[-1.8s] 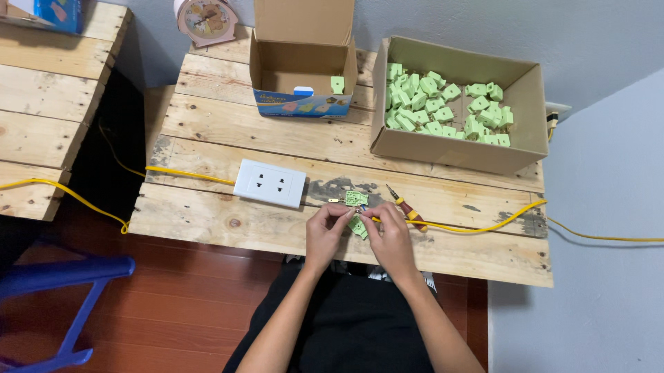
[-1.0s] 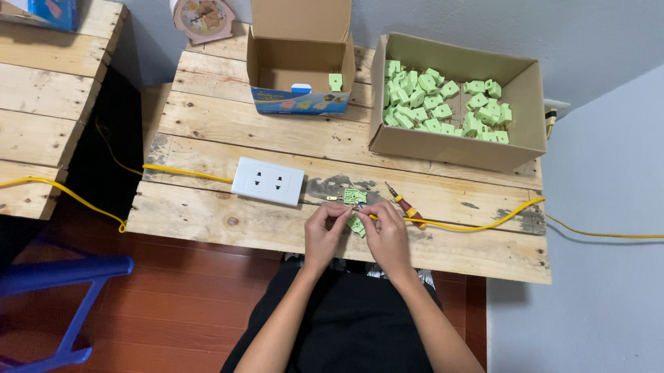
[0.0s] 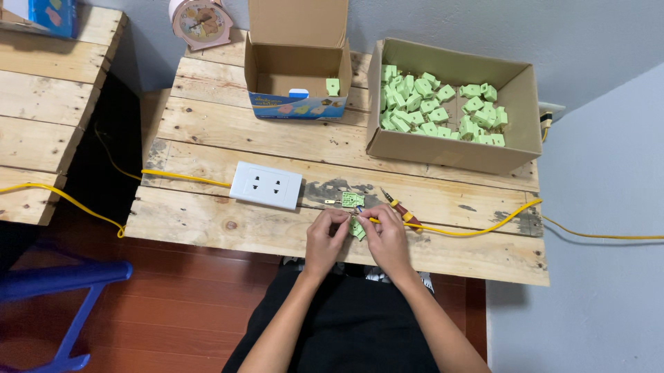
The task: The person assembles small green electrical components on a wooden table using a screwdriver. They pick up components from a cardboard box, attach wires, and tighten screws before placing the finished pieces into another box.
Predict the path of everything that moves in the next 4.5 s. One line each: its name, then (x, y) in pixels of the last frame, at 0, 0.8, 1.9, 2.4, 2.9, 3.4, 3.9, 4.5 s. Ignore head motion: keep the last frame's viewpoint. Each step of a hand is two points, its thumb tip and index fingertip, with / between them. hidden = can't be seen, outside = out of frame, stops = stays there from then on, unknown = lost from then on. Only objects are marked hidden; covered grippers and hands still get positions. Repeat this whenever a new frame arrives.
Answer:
left hand: (350, 219)/(347, 220) (352, 223)/(362, 219) (356, 227)/(366, 216) (366, 234)/(371, 211) (355, 223)/(345, 217) (352, 223)/(349, 219) (351, 225)/(349, 222) (355, 223)/(355, 217)
right hand: (357, 218)/(361, 217) (368, 216)/(369, 217) (372, 218)/(373, 217) (373, 219)/(373, 218) (371, 217)/(373, 217) (369, 223)/(370, 223) stops

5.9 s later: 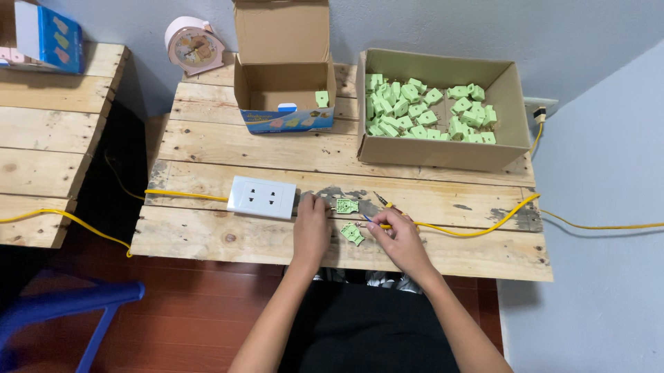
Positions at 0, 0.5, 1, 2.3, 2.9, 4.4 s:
yellow power cable: (459, 234) (458, 227) (458, 226) (459, 223) (457, 225) (453, 220)
brass plug prong: (329, 208) (341, 209) (355, 210) (357, 216) (348, 207) hidden
left hand: (327, 212)/(324, 208) (339, 210)/(347, 209) (352, 215)/(361, 209) (344, 216)/(362, 218) (345, 219)/(348, 209) (331, 218)/(331, 221)
right hand: (368, 228)/(371, 226) (367, 222)/(365, 224) (372, 221)/(369, 224) (368, 219)/(365, 217) (370, 216)/(369, 214) (352, 209)/(356, 206)

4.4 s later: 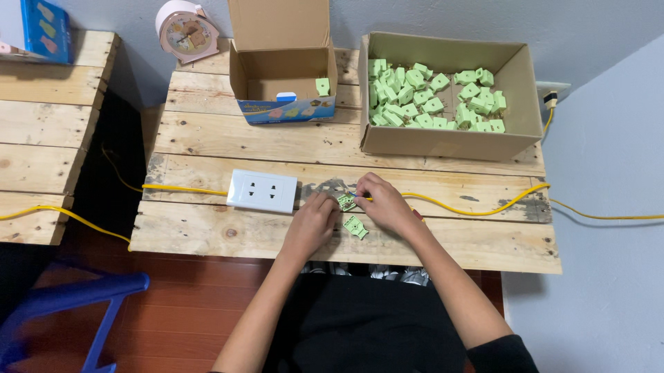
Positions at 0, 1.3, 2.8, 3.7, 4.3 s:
left hand: (335, 212)/(334, 214) (339, 208)/(338, 191) (328, 202)/(331, 204) (331, 192)/(332, 196) (330, 196)/(331, 201)

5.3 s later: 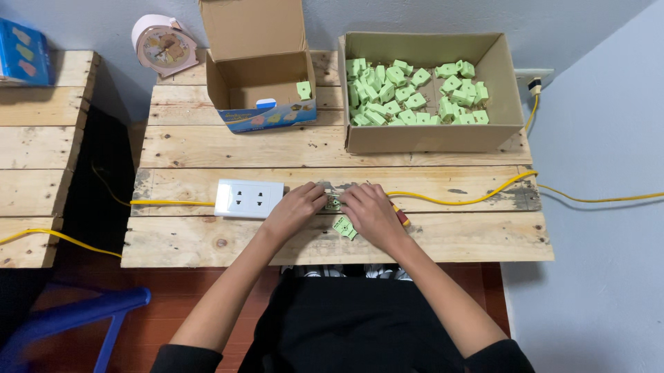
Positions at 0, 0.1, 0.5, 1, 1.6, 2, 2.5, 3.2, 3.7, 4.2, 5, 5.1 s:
yellow power cable: (446, 203) (447, 203) (449, 204) (448, 204) (448, 205) (448, 204) (449, 203) (448, 203) (449, 206) (456, 209) (467, 219) (465, 220)
green plug base half: (333, 202) (334, 202) (335, 203) (334, 204) (334, 204) (339, 204) (340, 206) (340, 207) (343, 206) (344, 196) (354, 202) (354, 200)
green plug cover half: (344, 228) (344, 228) (344, 228) (349, 230) (346, 226) (340, 199) (341, 203) (340, 205) (343, 204) (344, 193) (353, 200) (353, 199)
left hand: (321, 200)/(320, 205) (321, 203)/(319, 206) (308, 206)/(318, 201) (335, 233)/(349, 227) (335, 230)/(342, 219) (332, 206)/(337, 193) (333, 206)/(338, 200) (328, 209)/(339, 201) (328, 208)/(341, 193) (339, 201)/(342, 192) (312, 154)/(306, 146) (309, 150)/(302, 141)
right hand: (340, 208)/(340, 202) (344, 209)/(341, 204) (354, 208)/(344, 206) (353, 208)/(345, 208) (352, 206)/(345, 206) (354, 205)/(346, 205) (352, 205)/(350, 196) (343, 214)/(343, 208) (343, 211)/(345, 200) (353, 200)/(351, 192) (358, 205)/(355, 210) (359, 204)/(356, 209)

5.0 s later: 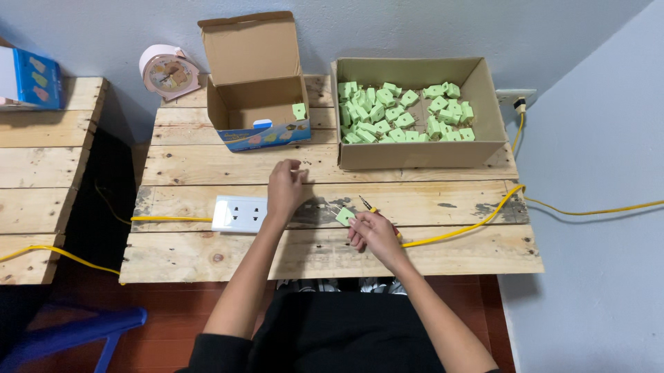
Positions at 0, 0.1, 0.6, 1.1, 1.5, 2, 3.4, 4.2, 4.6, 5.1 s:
yellow power cable: (454, 233) (453, 234) (454, 232) (454, 231) (455, 231) (451, 234) (438, 217) stops
green plug base half: (345, 218) (346, 216) (349, 212) (353, 211) (356, 213) (350, 210) (331, 221) stops
green plug cover half: (345, 216) (346, 215) (349, 210) (354, 209) (357, 212) (350, 209) (331, 219) stops
left hand: (305, 172)/(300, 165) (303, 168)/(297, 160) (305, 167)/(297, 167) (352, 212)/(348, 208) (356, 213)/(351, 204) (350, 236)/(353, 213) (328, 221)/(330, 229) stops
right hand: (349, 221)/(347, 225) (350, 219)/(348, 225) (352, 215)/(350, 222) (356, 216)/(351, 217) (359, 216)/(351, 214) (358, 217)/(353, 211) (308, 162)/(313, 165) (332, 223)/(340, 223) (327, 220)/(331, 219) (328, 221)/(326, 219)

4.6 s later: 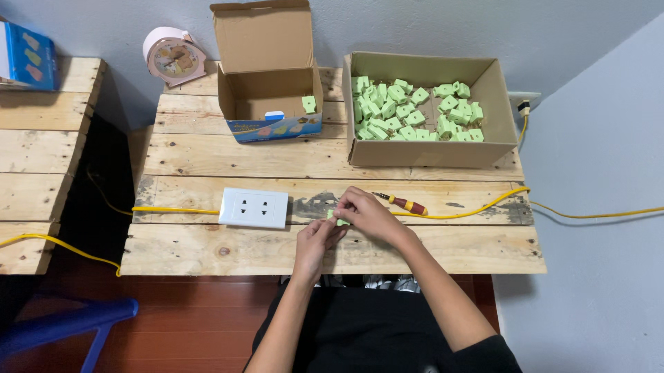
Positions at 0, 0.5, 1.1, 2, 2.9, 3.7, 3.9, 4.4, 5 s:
red and yellow screwdriver: (404, 204) (404, 204) (404, 204) (404, 204) (368, 213) (359, 208) (357, 209) (364, 211) (366, 217)
right hand: (337, 217)/(341, 216) (339, 218)/(336, 216) (344, 217)/(348, 218) (339, 216)/(341, 214) (371, 216)/(367, 211) (356, 213)/(350, 200) (344, 214)/(349, 202) (357, 221)/(364, 199) (361, 227)/(367, 206)

